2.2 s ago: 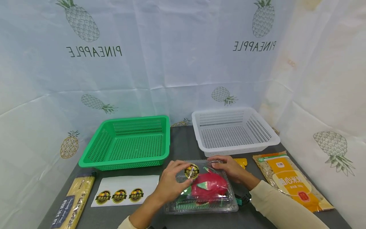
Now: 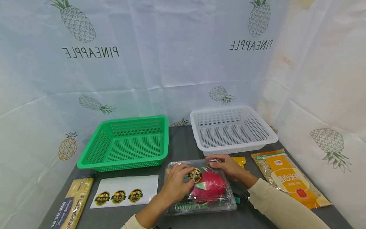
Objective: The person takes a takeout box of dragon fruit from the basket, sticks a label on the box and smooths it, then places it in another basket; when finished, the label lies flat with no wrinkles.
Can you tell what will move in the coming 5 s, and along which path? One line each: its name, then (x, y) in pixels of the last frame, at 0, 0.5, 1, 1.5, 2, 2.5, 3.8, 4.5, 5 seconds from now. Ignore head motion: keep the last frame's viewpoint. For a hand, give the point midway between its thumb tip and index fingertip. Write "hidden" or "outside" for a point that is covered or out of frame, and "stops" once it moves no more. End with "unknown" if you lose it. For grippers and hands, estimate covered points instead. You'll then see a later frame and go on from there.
left hand: (195, 177) (194, 177) (195, 178) (195, 176) (195, 170) (198, 170) (199, 169) (194, 165) (190, 165)

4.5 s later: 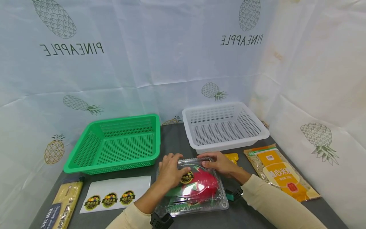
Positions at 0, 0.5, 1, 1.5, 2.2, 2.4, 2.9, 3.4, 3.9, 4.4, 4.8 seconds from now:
left hand: (187, 165) (183, 164) (182, 165) (181, 167) (184, 169) (184, 168) (185, 166) (186, 169) (184, 170) (182, 170) (181, 169)

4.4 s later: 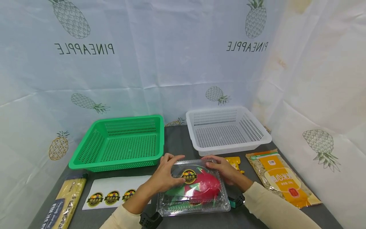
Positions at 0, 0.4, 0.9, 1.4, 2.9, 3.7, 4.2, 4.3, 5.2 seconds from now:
left hand: (185, 170) (184, 170) (179, 168) (172, 165) (139, 152) (119, 147) (107, 145) (104, 144) (84, 143)

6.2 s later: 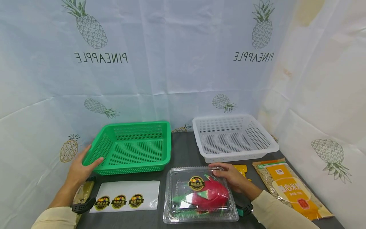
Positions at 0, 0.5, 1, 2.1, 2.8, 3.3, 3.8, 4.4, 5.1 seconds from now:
clear plastic box of dragon fruit: (200, 194) (201, 193) (201, 193) (193, 175) (180, 150) (167, 143) (158, 142) (150, 141) (142, 144)
round black and gold label sticker: (196, 183) (196, 183) (197, 182) (190, 163) (177, 139) (164, 133) (155, 131) (147, 131) (138, 134)
right hand: (211, 171) (212, 170) (212, 169) (208, 148) (195, 127) (182, 121) (173, 119) (165, 119) (155, 122)

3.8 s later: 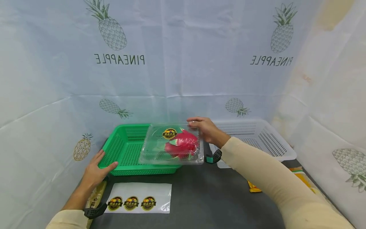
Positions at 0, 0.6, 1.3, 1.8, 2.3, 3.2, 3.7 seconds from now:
clear plastic box of dragon fruit: (172, 144) (164, 143) (155, 145) (152, 147) (150, 150) (145, 151) (138, 153)
round black and gold label sticker: (169, 134) (161, 133) (152, 136) (149, 139) (148, 143) (143, 144) (136, 145)
right hand: (188, 122) (179, 122) (169, 124) (165, 128) (162, 131) (156, 137) (152, 139)

